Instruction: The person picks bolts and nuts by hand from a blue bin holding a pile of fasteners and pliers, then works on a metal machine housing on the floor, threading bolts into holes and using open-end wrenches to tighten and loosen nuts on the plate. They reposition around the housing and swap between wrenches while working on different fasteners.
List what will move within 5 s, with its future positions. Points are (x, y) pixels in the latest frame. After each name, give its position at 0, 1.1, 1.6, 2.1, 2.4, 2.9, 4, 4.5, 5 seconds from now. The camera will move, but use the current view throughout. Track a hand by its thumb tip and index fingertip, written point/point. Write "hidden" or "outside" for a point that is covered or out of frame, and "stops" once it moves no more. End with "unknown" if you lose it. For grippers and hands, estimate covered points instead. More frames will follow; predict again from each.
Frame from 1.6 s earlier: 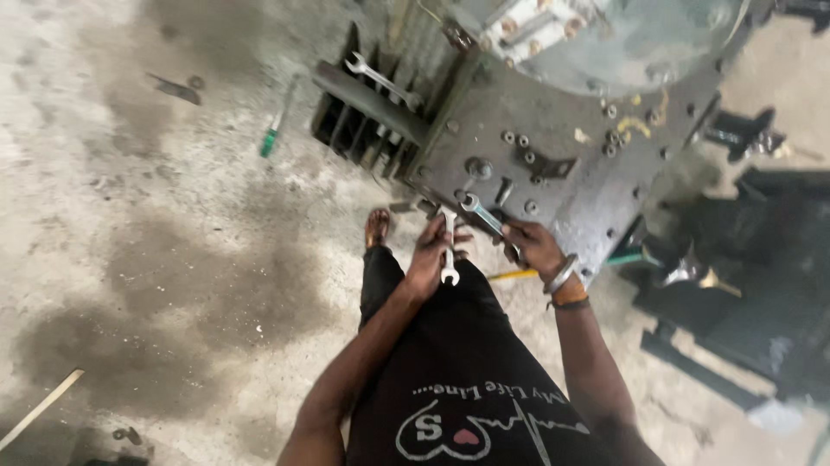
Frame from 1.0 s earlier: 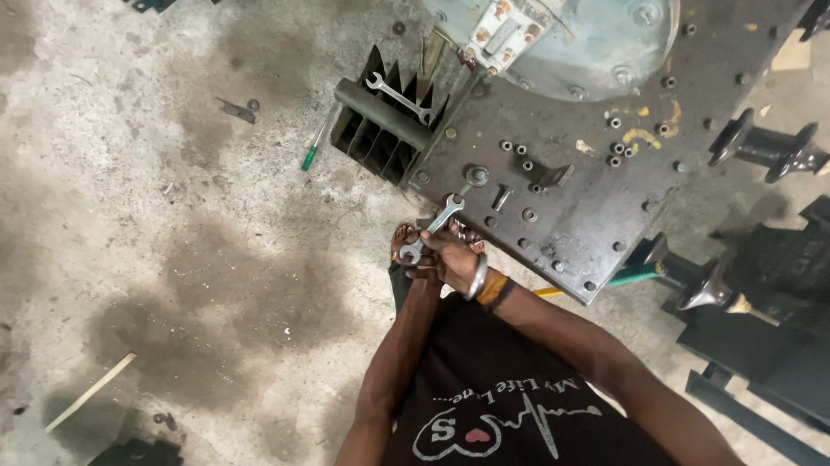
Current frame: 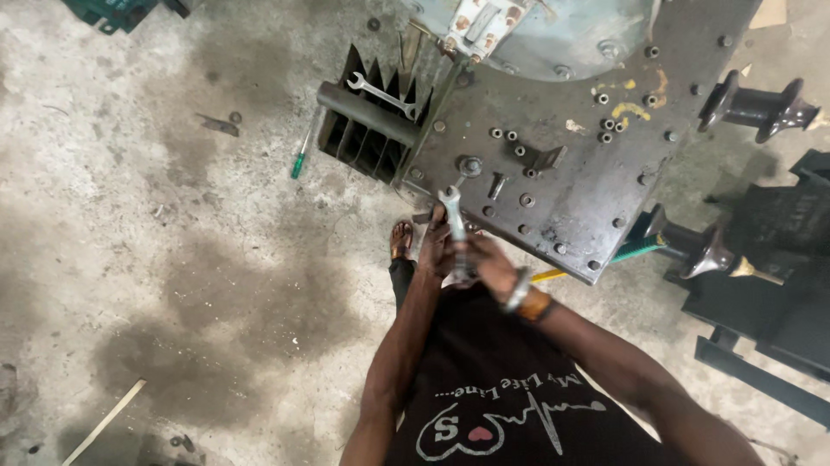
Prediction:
large silver open-end wrench: (458, 233) (446, 235) (486, 209) (475, 231) (492, 200) (483, 202) (487, 208) stops
silver open-end wrench: hidden (460, 224) (468, 235) (467, 237) (467, 237) (468, 237) hidden hidden (481, 234)
left hand: (437, 222)/(437, 202) (433, 207)/(441, 196) (459, 218)/(452, 186) (448, 213)/(458, 189) (443, 208)/(449, 184) (443, 189)/(465, 186) (466, 173)/(482, 169) (468, 174)/(474, 180) (472, 172)/(480, 177)
right hand: (450, 237)/(441, 241) (441, 235)/(433, 233) (480, 210)/(487, 224) (469, 219)/(464, 234) (480, 196)/(486, 207) (460, 197)/(491, 203) (482, 195)/(516, 190) (488, 217)/(497, 221) (489, 212)/(495, 203)

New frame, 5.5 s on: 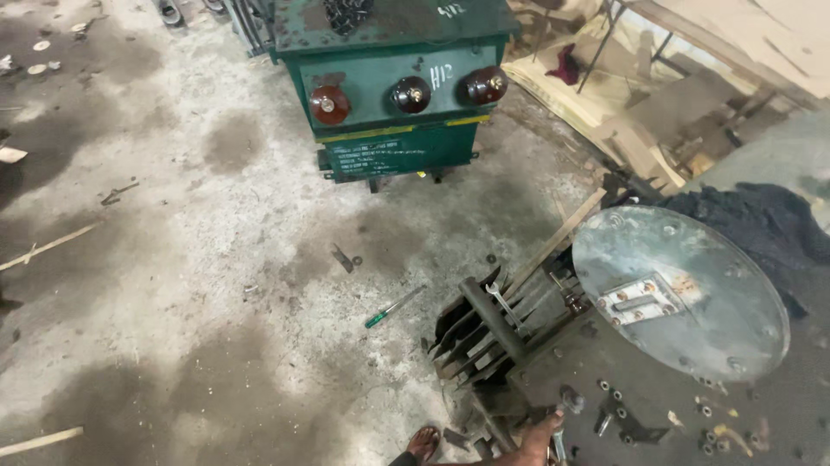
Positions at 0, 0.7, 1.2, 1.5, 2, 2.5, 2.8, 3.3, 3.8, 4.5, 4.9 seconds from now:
large silver open-end wrench: (559, 444) (588, 428) (588, 427) (588, 425) (582, 421) (579, 416) (582, 418) (582, 418) (574, 417) (582, 421) (589, 428)
left hand: (562, 395)/(553, 404) (567, 386)/(566, 383) (567, 392)/(558, 386) (566, 398)/(558, 403) (562, 399)/(551, 405) (558, 396)/(543, 398) (557, 392)/(548, 395) (556, 392)/(546, 388) (560, 390)/(552, 386) (563, 391)/(550, 395) (568, 393)/(555, 397)
right hand: (557, 425)/(561, 425) (577, 413)/(581, 417) (580, 410)/(584, 410) (586, 413)/(597, 411) (582, 414)/(607, 408) (581, 411)/(604, 407) (586, 418)/(609, 410) (590, 420)/(613, 417) (584, 418)/(607, 416) (594, 424)/(616, 432) (602, 431)/(618, 438)

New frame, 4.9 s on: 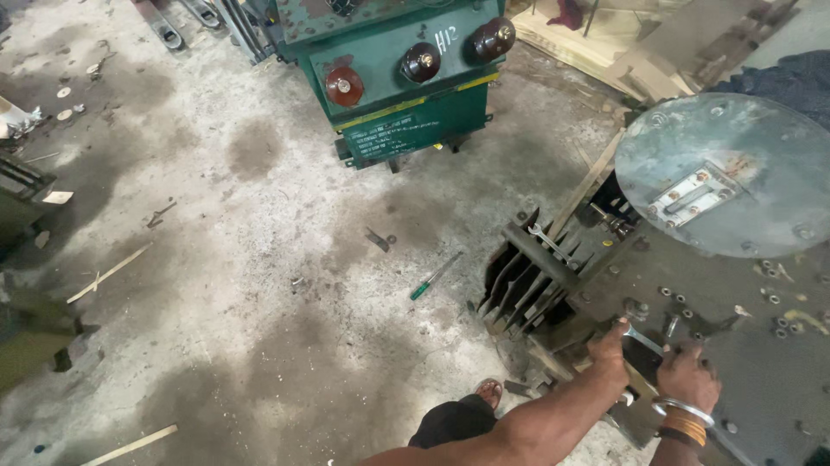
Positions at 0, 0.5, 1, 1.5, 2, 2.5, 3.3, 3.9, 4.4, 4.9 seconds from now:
large silver open-end wrench: (652, 346) (655, 349) (658, 348) (655, 348) (636, 359) (642, 357) (645, 328) (647, 333) (641, 339) (611, 352)
left hand: (627, 314)/(614, 323) (630, 317)/(617, 327) (634, 316)/(617, 328) (634, 315)/(622, 330) (627, 322)/(617, 322) (619, 326)/(613, 338) (617, 314)/(614, 328) (618, 315)/(613, 326) (618, 313)/(615, 325) (610, 315)/(614, 328)
right hand: (666, 346)/(683, 351) (670, 348)/(690, 361) (672, 346)/(690, 359) (661, 349)/(687, 362) (645, 369)/(666, 388) (647, 356)/(658, 351) (648, 326)/(654, 316) (654, 326)/(654, 324) (643, 330)/(647, 321) (618, 372)/(621, 351)

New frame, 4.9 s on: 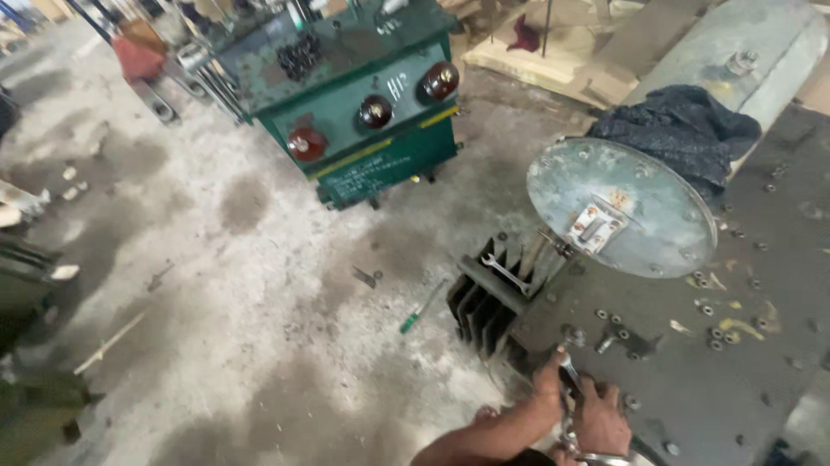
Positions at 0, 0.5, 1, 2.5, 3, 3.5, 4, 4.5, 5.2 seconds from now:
large silver open-end wrench: (573, 378) (596, 392) (617, 382) (595, 403) (596, 423) (580, 431) (559, 438) (646, 445) outside
silver open-end wrench: hidden (577, 425) hidden hidden hidden hidden (574, 423) (558, 453) (563, 436)
left hand: (563, 342)/(571, 353) (574, 346)/(579, 353) (578, 350)/(582, 365) (568, 371)/(590, 380) (571, 390)/(590, 405) (585, 413)/(582, 417) (563, 389)/(587, 401) (585, 418)/(587, 404) (580, 407)/(587, 397)
right hand: (581, 398)/(584, 376) (598, 420)/(613, 411) (627, 389)/(629, 396) (577, 382)/(581, 404) (569, 397)/(569, 416) (562, 415)/(559, 431) (560, 442)/(556, 464) (656, 465)/outside outside/(666, 444)

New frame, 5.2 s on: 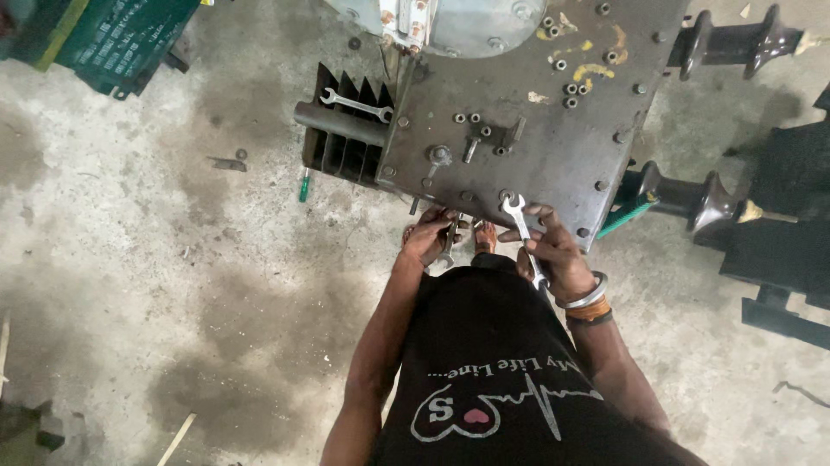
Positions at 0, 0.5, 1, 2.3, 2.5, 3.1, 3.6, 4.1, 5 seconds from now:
large silver open-end wrench: (525, 238) (495, 231) (539, 165) (554, 169) stops
silver open-end wrench: (449, 242) (433, 243) (461, 232) (408, 226) (395, 219) (317, 258) (318, 288) (326, 303) (312, 265)
left hand: (456, 210)/(460, 198) (425, 222)/(426, 214) (465, 202)/(465, 204) (407, 229)/(407, 218) (396, 225)/(397, 213) (325, 249)/(324, 250) (327, 273)/(326, 272) (336, 291)/(338, 286) (324, 257)/(329, 251)
right hand: (533, 243)/(526, 215) (490, 233)/(490, 220) (536, 169)/(534, 154) (472, 225)/(468, 221) (471, 194)/(462, 191) (481, 168)/(475, 164) (476, 184)/(464, 176) (468, 191)/(459, 191) (473, 190)/(461, 191)

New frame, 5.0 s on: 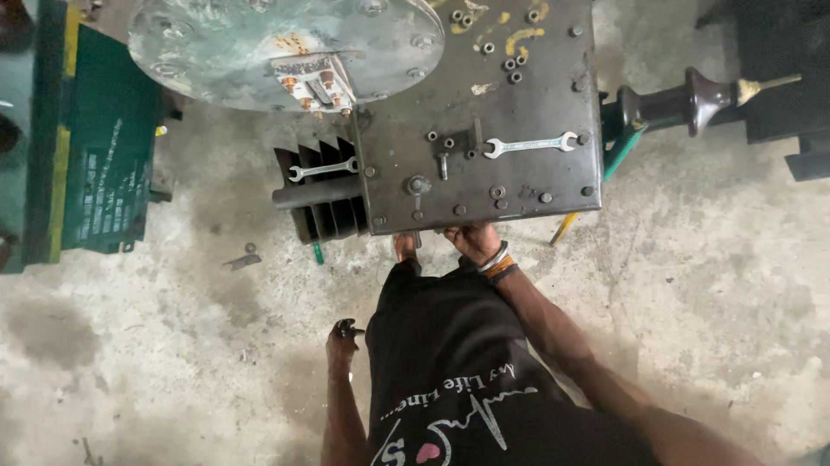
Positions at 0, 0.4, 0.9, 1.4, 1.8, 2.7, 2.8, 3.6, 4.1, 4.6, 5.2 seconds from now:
silver open-end wrench: (349, 329) (339, 311) (337, 306) (359, 310) (371, 325) (356, 312) (351, 306) (352, 325) stops
left hand: (356, 316)/(358, 308) (352, 298)/(351, 290) (348, 296)/(350, 289) (370, 291)/(374, 289) (376, 301)/(384, 303) (367, 299)/(371, 293) (361, 296)/(364, 290) (364, 314)/(367, 306) (359, 313)/(367, 308) (360, 319)/(366, 313) (362, 311)/(370, 312)
right hand: (461, 195)/(450, 201) (474, 197)/(460, 187) (467, 205)/(454, 203) (507, 123)/(505, 110) (511, 68)/(506, 56) (465, 220)/(461, 221) (461, 205)/(456, 207) (460, 202)/(452, 201) (461, 201)/(452, 201) (462, 196)/(454, 206) (458, 196)/(457, 211)

